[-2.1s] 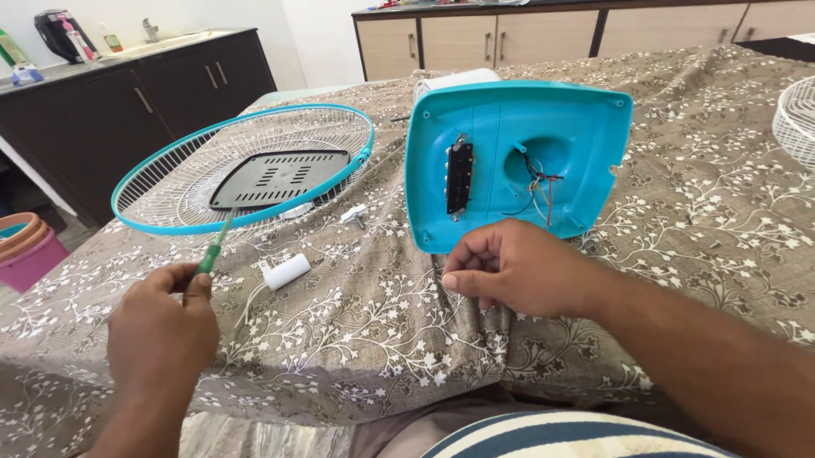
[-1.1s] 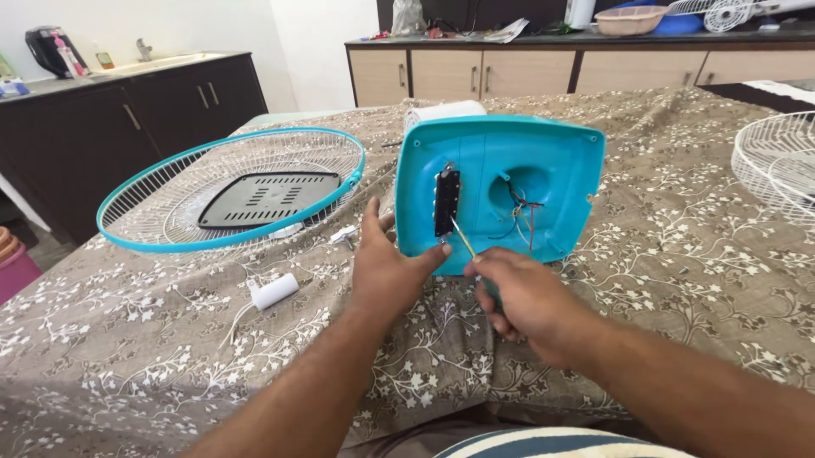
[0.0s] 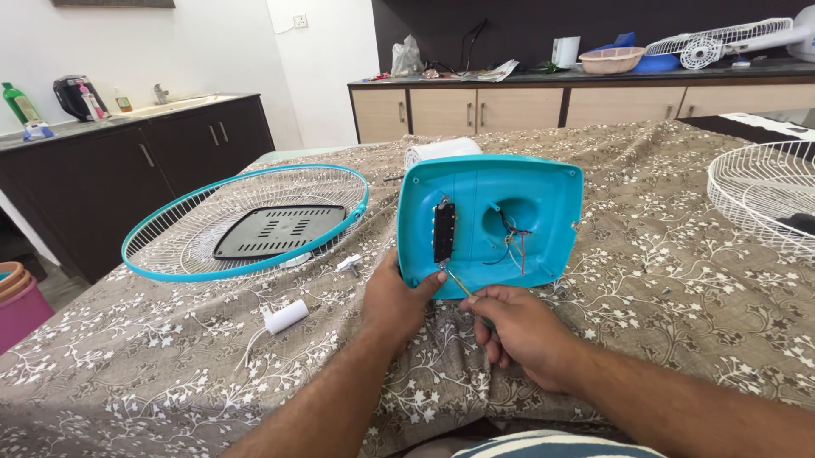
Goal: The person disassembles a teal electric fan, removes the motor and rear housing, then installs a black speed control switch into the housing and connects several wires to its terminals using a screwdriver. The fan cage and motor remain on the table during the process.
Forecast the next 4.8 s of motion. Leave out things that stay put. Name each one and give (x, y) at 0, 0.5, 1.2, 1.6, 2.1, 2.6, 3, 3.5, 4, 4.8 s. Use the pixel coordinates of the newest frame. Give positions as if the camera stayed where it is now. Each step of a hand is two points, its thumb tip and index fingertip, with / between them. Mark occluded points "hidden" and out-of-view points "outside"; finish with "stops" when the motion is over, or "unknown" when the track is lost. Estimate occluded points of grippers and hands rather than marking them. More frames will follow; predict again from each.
left hand: (444, 276)/(423, 259) (444, 274)/(423, 258) (438, 274)/(421, 265) (439, 274)/(422, 262) (440, 274)/(421, 263) (436, 272)/(421, 264) (437, 270)/(421, 263) (437, 271)/(419, 263) (437, 275)/(394, 246) (437, 277)/(395, 249)
right hand: (475, 304)/(461, 313) (477, 301)/(460, 309) (470, 285)/(470, 296) (461, 288)/(459, 299) (457, 287)/(462, 303) (463, 287)/(465, 298) (467, 283)/(460, 299) stops

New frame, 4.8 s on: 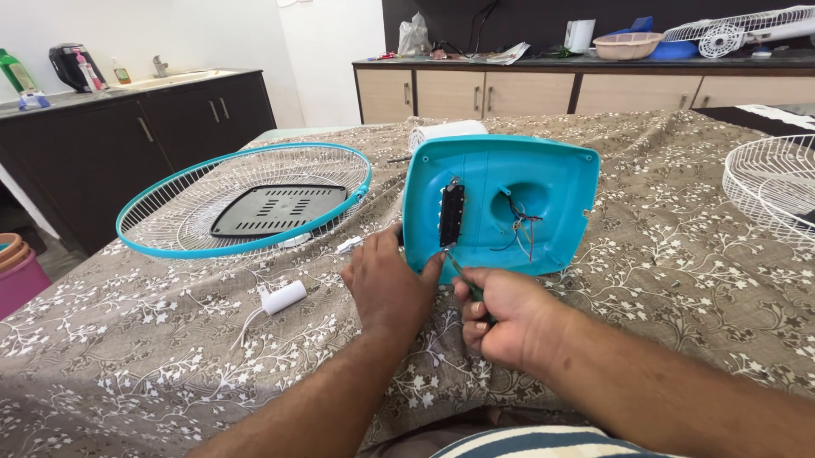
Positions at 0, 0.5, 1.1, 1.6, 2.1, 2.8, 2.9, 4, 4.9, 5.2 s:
green screwdriver: (470, 286) (470, 285) (471, 283) (471, 293) (469, 288) (470, 284) (470, 284) (471, 285) (490, 284) (498, 250)
left hand: (441, 260)/(398, 230) (442, 260)/(401, 234) (443, 261)/(406, 235) (449, 264)/(408, 230) (450, 261)/(409, 236) (451, 259)/(411, 237) (450, 259)/(413, 240) (449, 260)/(414, 248) (451, 249)/(406, 226) (459, 213)/(399, 173)
right hand: (466, 271)/(461, 279) (464, 269)/(464, 277) (470, 265)/(462, 279) (465, 276)/(465, 287) (465, 277)/(469, 288) (467, 274)/(470, 290) (464, 274)/(466, 290) (468, 270)/(460, 279) (481, 261)/(467, 276) (490, 232)/(474, 239)

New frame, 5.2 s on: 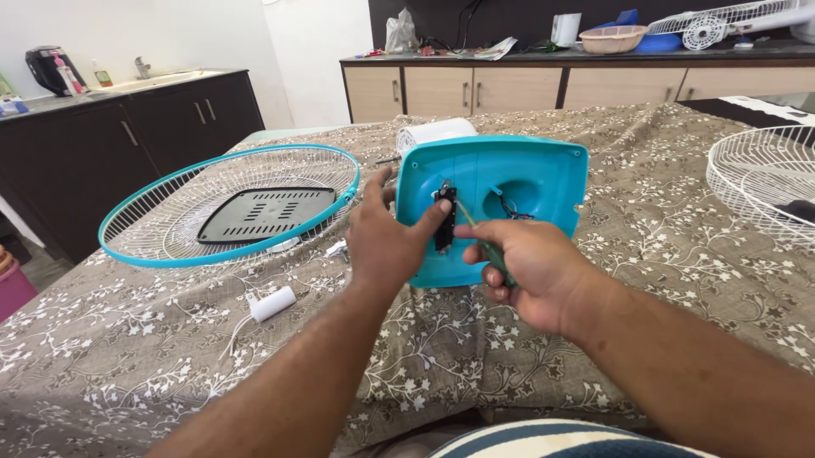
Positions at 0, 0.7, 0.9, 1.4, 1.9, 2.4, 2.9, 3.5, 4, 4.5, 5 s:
green screwdriver: (486, 247) (474, 230) (474, 230) (471, 229) (471, 226) (473, 222) (469, 221) (466, 222) (480, 214) (476, 233) (477, 229)
left hand: (446, 210)/(385, 171) (442, 202)/(409, 189) (443, 202)/(410, 190) (444, 211)/(409, 191) (440, 216)/(408, 193) (437, 217)/(405, 191) (439, 218)/(400, 190) (440, 245)/(401, 225) (444, 248)/(401, 222) (447, 247)/(409, 227) (449, 241)/(400, 211)
right hand: (477, 229)/(462, 236) (471, 219)/(452, 225) (470, 217)/(451, 225) (472, 214)/(452, 223) (474, 206)/(451, 218) (468, 198)/(460, 217) (473, 195)/(458, 213) (470, 199)/(457, 213) (478, 197)/(461, 205) (472, 212)/(452, 219) (466, 203)/(468, 217)

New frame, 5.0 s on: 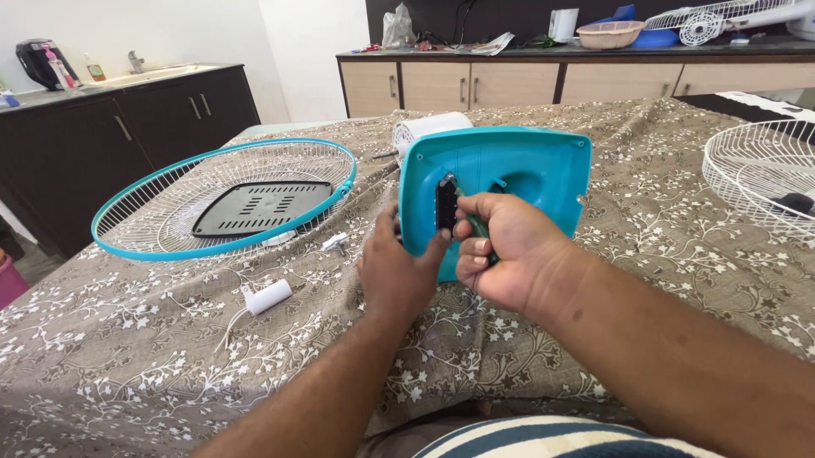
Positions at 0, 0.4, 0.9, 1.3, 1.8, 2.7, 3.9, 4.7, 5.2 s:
left hand: (446, 236)/(397, 207) (460, 208)/(408, 183) (463, 214)/(403, 185) (460, 216)/(403, 185) (461, 215)/(402, 183) (461, 214)/(402, 188) (458, 213)/(404, 190) (458, 213)/(403, 190) (462, 220)/(401, 189)

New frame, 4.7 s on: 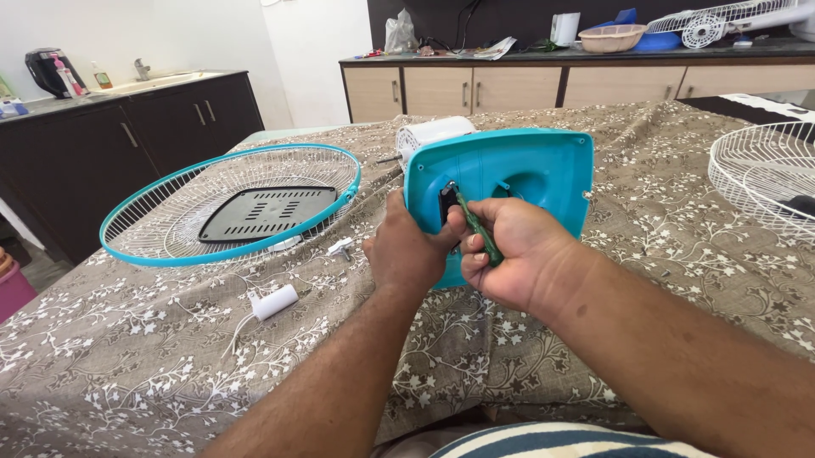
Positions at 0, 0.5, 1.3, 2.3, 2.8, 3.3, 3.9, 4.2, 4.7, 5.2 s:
right hand: (472, 205)/(459, 210) (472, 206)/(463, 213) (475, 201)/(465, 209) (466, 199)/(458, 209) (460, 194)/(459, 205) (469, 192)/(458, 210) (470, 191)/(461, 199) (468, 190)/(462, 196) (465, 194)/(457, 208) (475, 195)/(464, 207)

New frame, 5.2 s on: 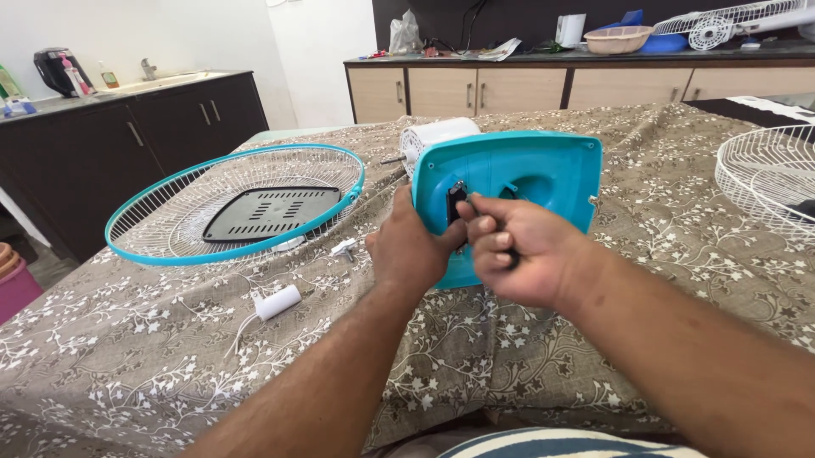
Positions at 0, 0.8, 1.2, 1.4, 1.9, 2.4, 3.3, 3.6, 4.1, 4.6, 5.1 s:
green screwdriver: (486, 226) (603, 228) (614, 226) (607, 217) (485, 272) (486, 273) (503, 280) (496, 222) (487, 200) (486, 202) (477, 199)
left hand: (473, 226)/(415, 194) (466, 257)/(426, 226) (462, 255)/(432, 223) (462, 259)/(428, 223) (460, 260)/(430, 241) (461, 259)/(430, 239) (456, 257)/(423, 233) (455, 219)/(408, 188) (461, 188)/(425, 162) (468, 194)/(428, 159) (464, 199)/(434, 178)
right hand: (481, 196)/(470, 208) (568, 244)/(593, 246) (583, 232)/(605, 241) (598, 222)/(612, 225) (481, 279)/(485, 276) (484, 275)/(484, 282) (490, 258)/(477, 272) (493, 216)/(478, 223) (485, 202)/(472, 211) (481, 205)/(472, 221) (485, 203)/(468, 216)

